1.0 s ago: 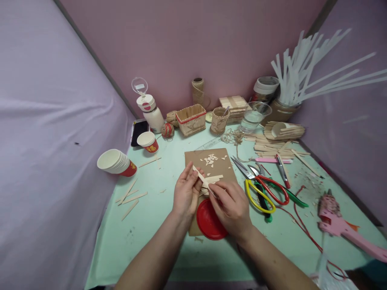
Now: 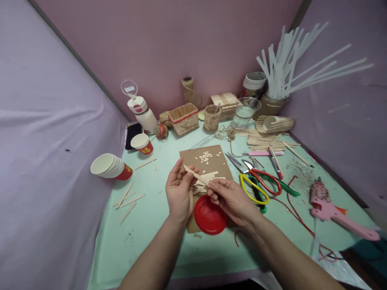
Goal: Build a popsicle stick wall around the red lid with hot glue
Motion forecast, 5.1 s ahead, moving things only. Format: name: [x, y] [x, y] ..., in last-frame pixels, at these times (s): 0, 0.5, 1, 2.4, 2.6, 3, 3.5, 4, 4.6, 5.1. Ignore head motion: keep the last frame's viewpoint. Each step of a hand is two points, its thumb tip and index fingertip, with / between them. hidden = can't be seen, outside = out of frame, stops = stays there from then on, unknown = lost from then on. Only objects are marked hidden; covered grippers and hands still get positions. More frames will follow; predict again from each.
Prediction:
green and black pruning shears: [258, 178] [258, 178] [258, 178] [302, 179] [269, 200] [271, 227] [264, 213] [256, 209] [257, 210] [250, 194]
pointed popsicle stick: [197, 176] [233, 205] [244, 205] [235, 201] [245, 213] [248, 219] [232, 199] [232, 195] [234, 201] [250, 217]
left hand: [194, 171]/[182, 158] [227, 205]/[236, 207] [237, 207]/[241, 214] [234, 203]/[239, 209] [246, 215]/[250, 222] [251, 225]/[255, 229] [231, 200]/[236, 208] [229, 197]/[236, 199] [234, 201]/[243, 207] [252, 220]/[253, 227]
right hand: [208, 181]/[210, 188] [236, 203]/[241, 213] [251, 198]/[250, 199] [314, 204]/[309, 201] [283, 223]/[274, 214] [267, 256]/[244, 216] [270, 237]/[257, 198] [271, 230]/[260, 194] [268, 228]/[259, 193] [252, 209]/[263, 184]

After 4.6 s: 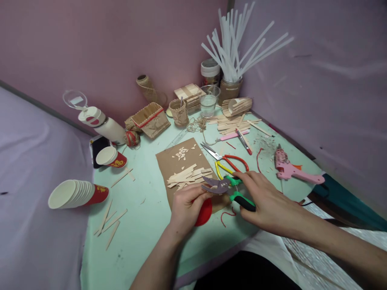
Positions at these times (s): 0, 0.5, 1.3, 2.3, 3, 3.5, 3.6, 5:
green and black pruning shears: [233, 190] [226, 178] [243, 224] [231, 201] [231, 205] [232, 205] [232, 205] [291, 193]
pointed popsicle stick: [209, 190] [223, 202] [229, 224] [201, 188] [199, 193] [199, 193] [199, 193] [232, 214]
left hand: [209, 191]/[218, 193] [224, 204]/[227, 209] [231, 228]/[235, 232] [200, 190]/[208, 188] [198, 192]/[210, 193] [199, 192]/[212, 193] [199, 193]/[212, 194] [241, 201]/[242, 206]
right hand: [243, 204]/[231, 175] [228, 192]/[233, 165] [297, 279]/[223, 242] [251, 228]/[226, 186] [253, 234]/[226, 191] [253, 235]/[225, 192] [253, 234]/[225, 192] [293, 225]/[274, 205]

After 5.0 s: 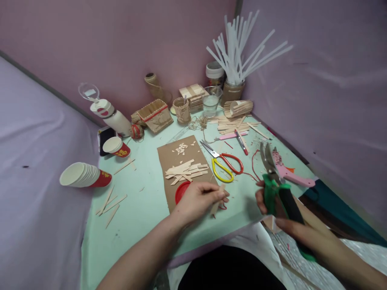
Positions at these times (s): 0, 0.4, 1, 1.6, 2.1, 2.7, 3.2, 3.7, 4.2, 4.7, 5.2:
green and black pruning shears: [276, 189] [236, 145] [231, 153] stops
pointed popsicle stick: [218, 201] [164, 183] [149, 177] [146, 171] [153, 171] hidden hidden [150, 176] stops
bunch of trimmed popsicle sticks: [186, 172] [186, 172] [186, 172] [186, 172] [186, 172] [182, 174] [175, 176] [178, 175] stops
left hand: [228, 192]/[230, 197] [165, 173]/[170, 175] [147, 168]/[151, 170] [147, 170]/[147, 167] [151, 172]/[152, 165] [170, 174]/[172, 174] [167, 171]/[166, 162] [167, 171]/[170, 174] [175, 177]/[177, 180] [180, 183]/[182, 186] [182, 187]/[184, 189]
right hand: [272, 216]/[259, 198] [222, 158]/[241, 147] [214, 159]/[229, 139] [191, 154]/[191, 148] [191, 163]/[189, 162] [188, 166]/[187, 166] [182, 170]/[182, 172] [185, 176]/[183, 171] [185, 172]/[185, 169] [186, 170]/[184, 168] [188, 168]/[184, 167]

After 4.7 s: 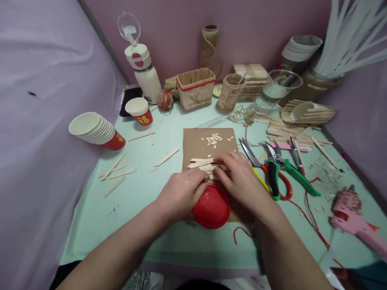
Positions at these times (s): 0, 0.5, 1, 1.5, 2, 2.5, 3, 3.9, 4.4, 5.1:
trimmed popsicle stick: hidden hidden hidden hidden hidden hidden hidden [224, 160] [209, 168] hidden
right hand: [218, 167]/[214, 163] [221, 165]/[214, 162] [221, 166]/[214, 163] [213, 163]/[209, 160] [206, 163]/[207, 164] [208, 162]/[208, 164] [211, 164]/[210, 168] [220, 171]/[217, 175] [213, 176]/[209, 181] [211, 177]/[203, 180]

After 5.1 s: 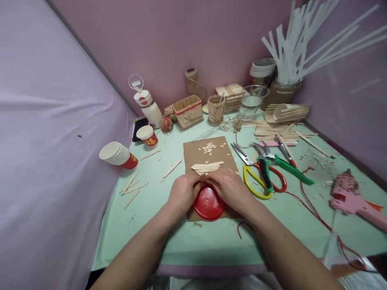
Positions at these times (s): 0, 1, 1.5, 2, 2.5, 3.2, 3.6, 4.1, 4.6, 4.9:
left hand: [202, 182]/[211, 182] [203, 182]/[210, 184] [204, 182]/[207, 186] [204, 183]/[207, 186] [204, 182]/[211, 183] [203, 182]/[210, 183] [201, 182]/[211, 182] [203, 183]/[208, 180] [204, 181]/[208, 173] [203, 182]/[207, 185]
right hand: [208, 179]/[203, 183] [209, 179]/[206, 183] [214, 174]/[208, 169] [211, 173]/[209, 180] [209, 179]/[203, 181] [208, 178]/[205, 182] [206, 180]/[204, 183] [204, 179]/[204, 185] [211, 176]/[208, 172] [224, 167]/[221, 169]

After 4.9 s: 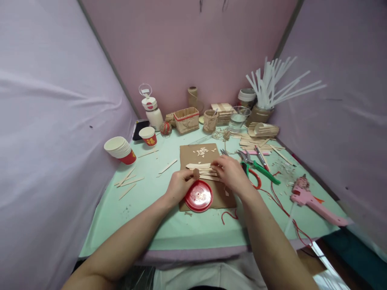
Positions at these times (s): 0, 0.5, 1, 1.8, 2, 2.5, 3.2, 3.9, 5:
right hand: [215, 165]/[212, 167] [210, 168]/[209, 173] [210, 174]/[209, 177] [206, 179]/[202, 181] [205, 179]/[202, 181] [204, 179]/[203, 182] [207, 177]/[206, 179] [206, 175]/[201, 176] [206, 178]/[205, 176]

